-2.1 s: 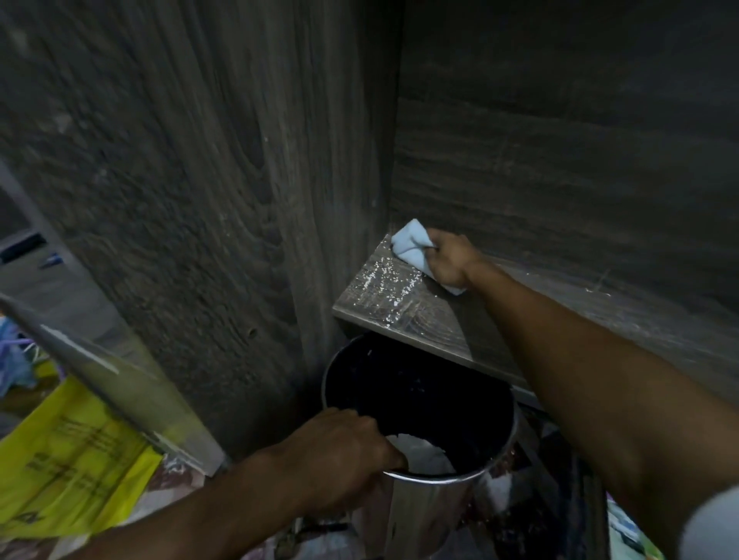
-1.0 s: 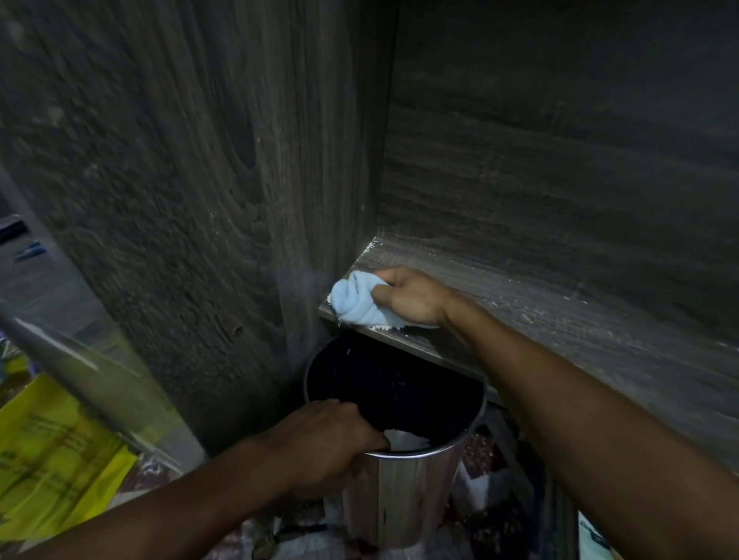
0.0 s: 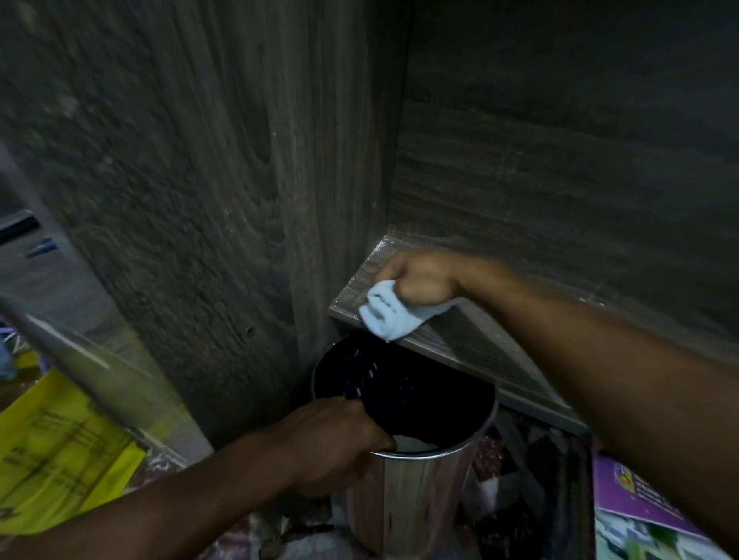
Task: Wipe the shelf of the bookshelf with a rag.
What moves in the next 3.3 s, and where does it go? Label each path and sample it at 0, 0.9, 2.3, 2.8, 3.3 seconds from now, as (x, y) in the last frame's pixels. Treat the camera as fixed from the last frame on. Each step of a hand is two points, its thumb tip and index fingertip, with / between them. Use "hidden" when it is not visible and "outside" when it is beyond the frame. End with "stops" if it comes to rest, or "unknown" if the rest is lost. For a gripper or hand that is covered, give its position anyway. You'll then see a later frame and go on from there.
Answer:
light blue rag: (390, 312) (397, 251) (547, 306) (648, 343) (586, 380)
round waste bin with metal rim: (405, 432) (402, 426) (464, 483) (491, 506) (513, 519)
left hand: (362, 455)/(371, 450) (368, 448)/(375, 444) (430, 501)/(457, 491) (448, 509)/(456, 506) (478, 521)/(489, 511)
right hand: (392, 293)/(381, 311) (406, 264)/(394, 257) (544, 308)/(529, 299) (647, 368)/(636, 342) (581, 380)/(554, 364)

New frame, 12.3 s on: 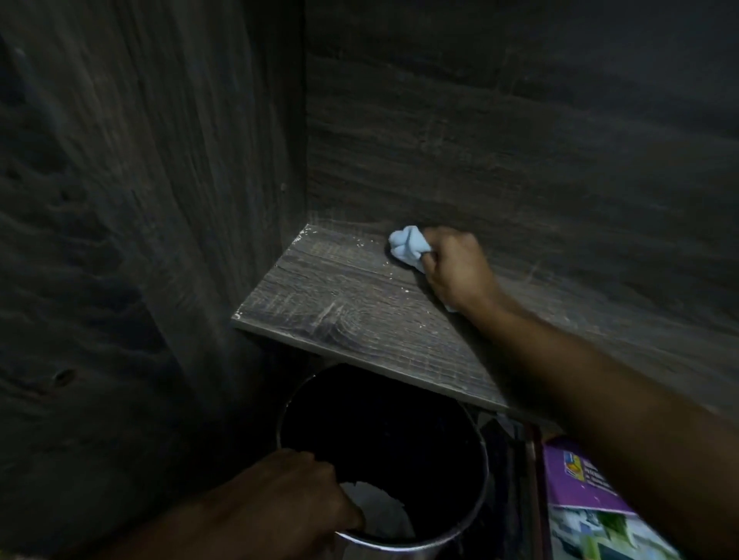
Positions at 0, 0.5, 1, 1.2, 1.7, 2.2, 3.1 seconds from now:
light blue rag: hidden hidden (292, 259) (278, 280) (248, 323) (416, 265) (483, 279)
round waste bin with metal rim: hidden hidden (346, 448) (341, 438) (337, 430) (348, 449) (363, 494)

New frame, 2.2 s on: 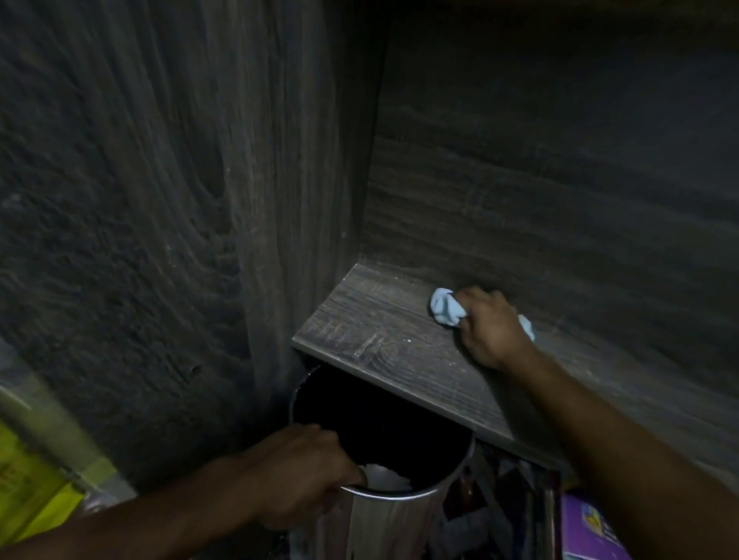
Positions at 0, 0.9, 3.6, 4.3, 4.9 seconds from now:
light blue rag: (449, 308) (508, 327) (555, 409) outside (546, 326)
round waste bin with metal rim: (380, 463) (393, 500) (466, 557) outside (456, 558)
left hand: (338, 484)/(349, 477) (336, 528)/(349, 519) outside/(418, 550) outside outside
right hand: (460, 325)/(450, 326) (504, 336)/(497, 325) (559, 449)/(530, 416) outside (523, 322)/(522, 315)

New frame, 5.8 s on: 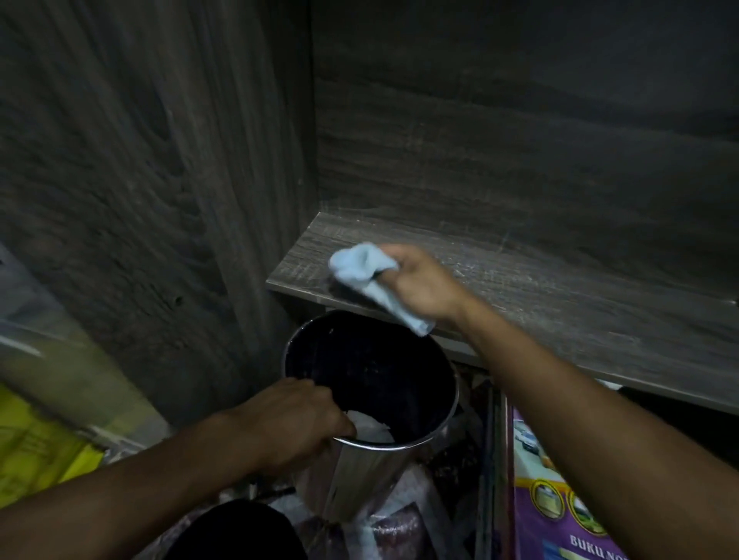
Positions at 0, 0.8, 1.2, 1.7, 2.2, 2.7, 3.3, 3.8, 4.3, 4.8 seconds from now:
light blue rag: (367, 272) (423, 240) (406, 235) (390, 229) (403, 222) (317, 235) (291, 254) (292, 266) (314, 285) (379, 289)
round waste bin with metal rim: (367, 413) (350, 409) (358, 405) (367, 401) (360, 389) (350, 384) (354, 378) (348, 379) (348, 387) (371, 414)
left hand: (332, 422)/(347, 423) (310, 426)/(325, 425) (323, 432)/(335, 428) (340, 424)/(344, 426) (329, 406)/(339, 408) (323, 407)/(334, 405) (330, 403)/(340, 394) (314, 399)/(330, 395) (311, 413)/(324, 407) (337, 434)/(350, 427)
right hand: (372, 274)/(349, 266) (421, 243)/(413, 243) (407, 247)/(391, 245) (383, 231)/(382, 234) (407, 228)/(409, 223) (321, 237)/(307, 241) (305, 262)/(299, 265) (310, 265)/(304, 274) (336, 286)/(327, 294) (396, 286)/(367, 292)

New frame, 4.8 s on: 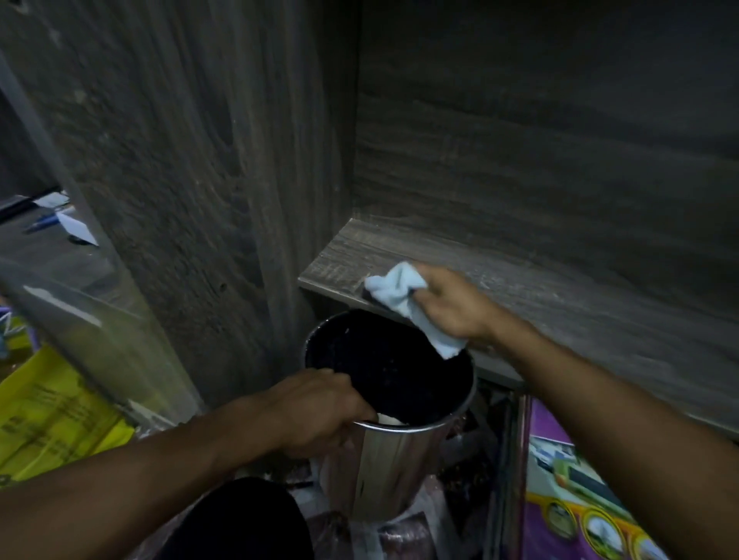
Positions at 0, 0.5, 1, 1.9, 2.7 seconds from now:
light blue rag: (403, 293) (577, 314) (632, 217) (657, 312) (609, 331)
round waste bin with metal rim: (387, 411) (413, 422) (426, 432) (443, 446) (466, 454)
left hand: (354, 427)/(366, 422) (384, 431)/(404, 426) (397, 435)/(412, 433) (413, 458)/(426, 446) (437, 448)/(447, 448)
right hand: (419, 292)/(391, 294) (536, 330)/(534, 312) (644, 243)/(633, 213) (673, 335)/(681, 315) (611, 354)/(618, 339)

